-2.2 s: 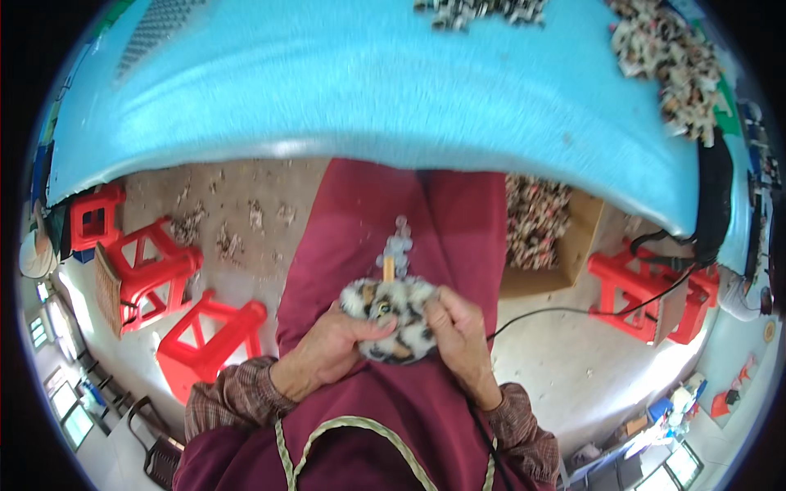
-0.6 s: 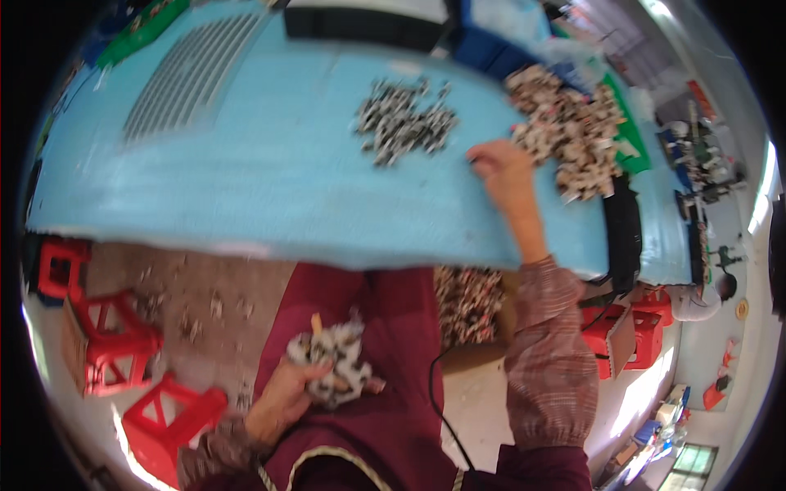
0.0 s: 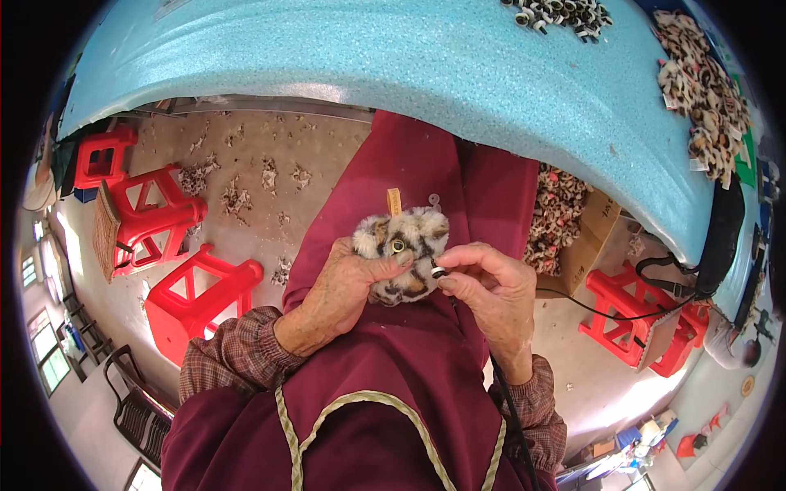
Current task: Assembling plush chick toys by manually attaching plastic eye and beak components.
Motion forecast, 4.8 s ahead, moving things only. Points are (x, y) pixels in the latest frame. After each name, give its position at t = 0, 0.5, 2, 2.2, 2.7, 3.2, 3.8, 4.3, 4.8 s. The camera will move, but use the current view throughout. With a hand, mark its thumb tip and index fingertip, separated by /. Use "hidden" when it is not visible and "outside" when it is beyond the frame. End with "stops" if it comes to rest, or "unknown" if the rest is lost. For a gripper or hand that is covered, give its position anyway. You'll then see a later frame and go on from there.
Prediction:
leopard-print plush chick toy: (402, 254) (405, 260) (389, 351) (385, 355) (395, 357) (393, 347) (390, 347) (397, 359) (392, 360)
translucent plastic washer: hidden hidden hidden hidden hidden (420, 234) (417, 282) (400, 309) (408, 322)
left hand: (406, 254)/(413, 234) (414, 274)/(416, 252) (383, 353)/(391, 334) (389, 356)/(388, 334) (392, 364)/(407, 339) (393, 352)/(399, 327) (391, 357)/(393, 328) (382, 361)/(393, 350) (372, 366)/(386, 354)
right hand: (442, 276)/(440, 259) (436, 273)/(437, 262) (413, 350)/(426, 351) (411, 352)/(426, 349) (431, 247)/(437, 243) (422, 239)/(429, 227) (422, 286)/(427, 278) (400, 322)/(393, 299) (405, 330)/(394, 307)

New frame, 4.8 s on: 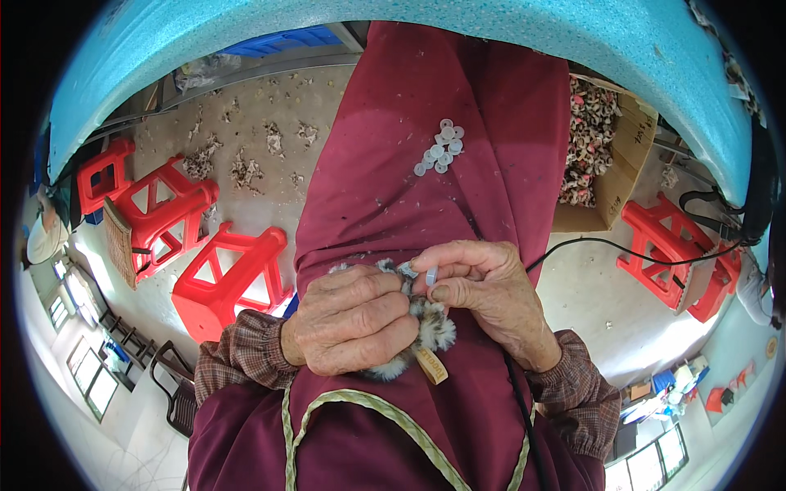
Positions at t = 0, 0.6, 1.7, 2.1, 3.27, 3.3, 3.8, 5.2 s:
leopard-print plush chick toy: (415, 327) (416, 327) (405, 304) hidden hidden hidden hidden (423, 201)
left hand: (394, 334)/(406, 321) (404, 330)/(410, 321) (391, 319)/(402, 292) (433, 264)/(432, 244) (420, 210)/(412, 193) (420, 209)/(412, 193) (420, 212)/(416, 196) (430, 221)/(434, 207)
right hand: (429, 287)/(413, 260) (428, 288)/(409, 268) (430, 272)/(414, 258) (436, 228)/(423, 225) (428, 217)/(424, 200) (428, 216)/(424, 200) (426, 215)/(422, 203) (446, 203)/(447, 193)

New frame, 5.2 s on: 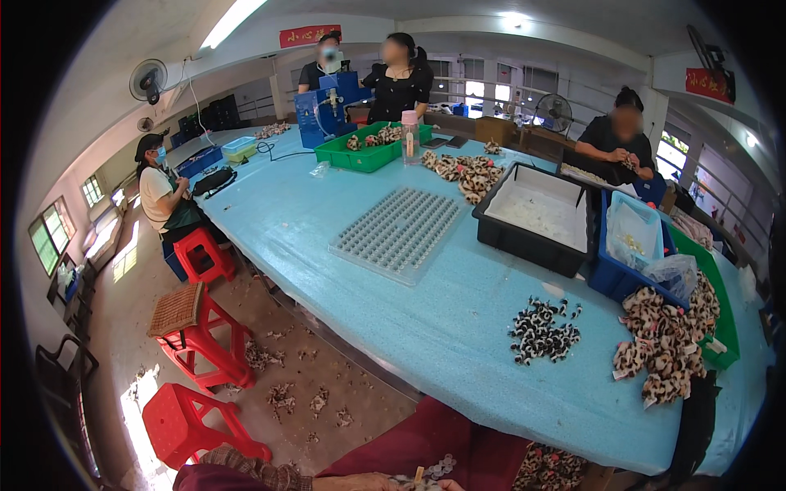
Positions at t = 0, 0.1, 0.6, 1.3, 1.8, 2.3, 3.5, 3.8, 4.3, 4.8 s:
leopard-print plush chick toy: (418, 484) (416, 481) outside outside outside outside (410, 482) (421, 477) (416, 485) (417, 486)
black plastic toy eye: hidden hidden hidden hidden hidden hidden (555, 367) (526, 435) outside outside
left hand: (419, 490)/(423, 488) (421, 487)/(426, 483) (408, 489)/(423, 485) (418, 487)/outside (423, 481)/outside (429, 479)/outside (411, 463)/(421, 470) (418, 462)/(429, 468) (421, 469)/(429, 478) (422, 485)/(427, 481)
right hand: (429, 490)/(431, 487) (429, 489)/(430, 484) (440, 490)/(428, 487) (440, 480)/(434, 479) (446, 477)/(440, 477) (448, 477)/(442, 478) (551, 372)/(558, 362) (524, 438)/(525, 425) outside/(440, 483) outside/(436, 485)

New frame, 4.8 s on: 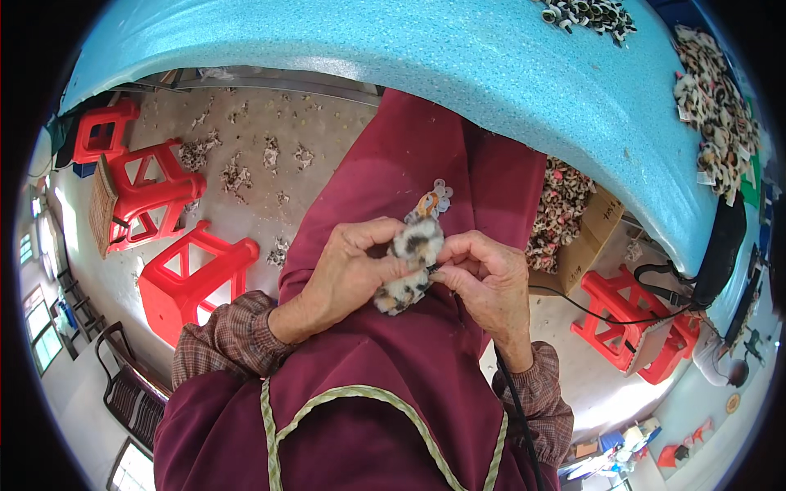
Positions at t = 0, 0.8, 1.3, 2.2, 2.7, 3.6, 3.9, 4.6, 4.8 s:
leopard-print plush chick toy: (410, 263) (414, 268) (398, 324) (397, 348) (393, 341) (393, 332) (392, 335) hidden hidden
translucent plastic washer: hidden hidden (398, 217) (409, 222) (389, 298) hidden hidden hidden hidden
left hand: (417, 262)/(422, 249) (390, 286)/(407, 262) (374, 316)/(387, 300) (375, 327)/(394, 323) (371, 336)/(387, 324) (381, 319)/(394, 287) (368, 327)/(386, 299) (406, 282)/(410, 271) (415, 280)/(420, 269)
right hand: (437, 269)/(438, 253) (432, 286)/(433, 280) (413, 327)/(406, 304) (415, 222)/(411, 213) (396, 295)/(393, 288) (398, 308)/(397, 300) (399, 321)/(400, 306) (385, 316)/(404, 301) (388, 308)/(408, 296)

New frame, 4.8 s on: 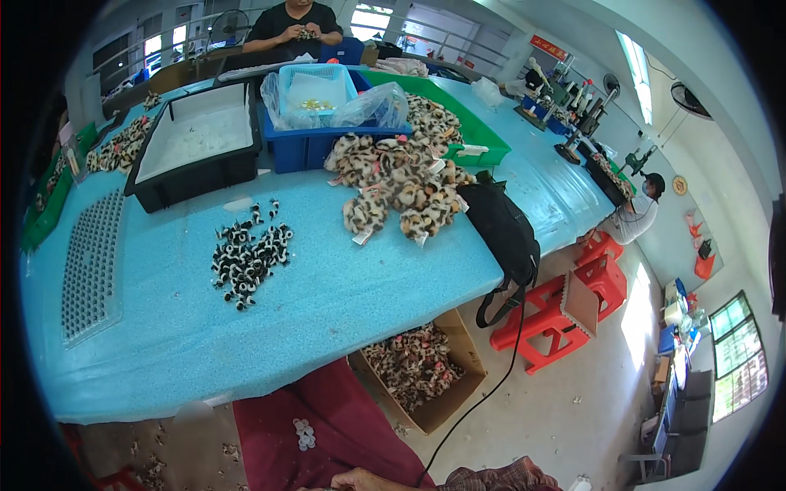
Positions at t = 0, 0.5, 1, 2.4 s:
left hand: (325, 483)/(325, 475) (324, 468)/(328, 460) (320, 473)/(332, 467) (300, 468)/(308, 472)
right hand: outside (331, 476)/(327, 471) (338, 477)/(335, 474) (294, 226)/(285, 218)

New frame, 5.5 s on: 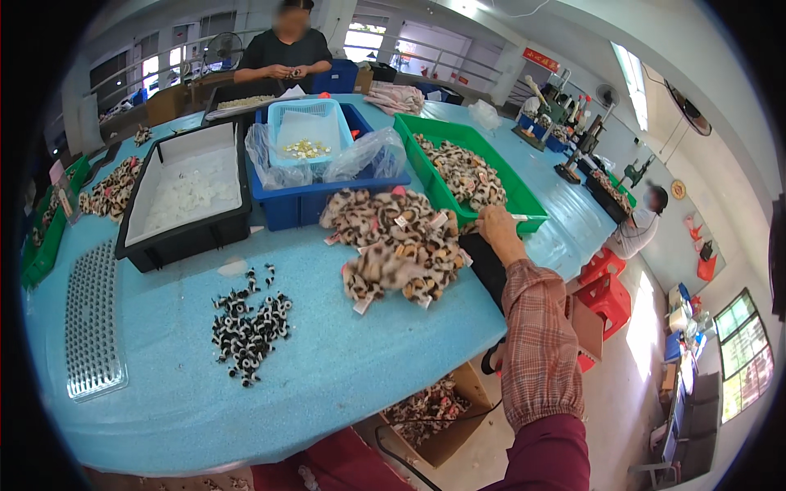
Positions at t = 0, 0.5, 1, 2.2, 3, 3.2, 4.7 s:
leopard-print plush chick with pink comb: (472, 227) (472, 228) (471, 220) (313, 470) outside outside outside
right hand: (478, 216)/(481, 216) (481, 223)/(483, 224) (475, 208)/(477, 208) (323, 440)/(313, 440) outside/(310, 483) outside/(318, 487) outside

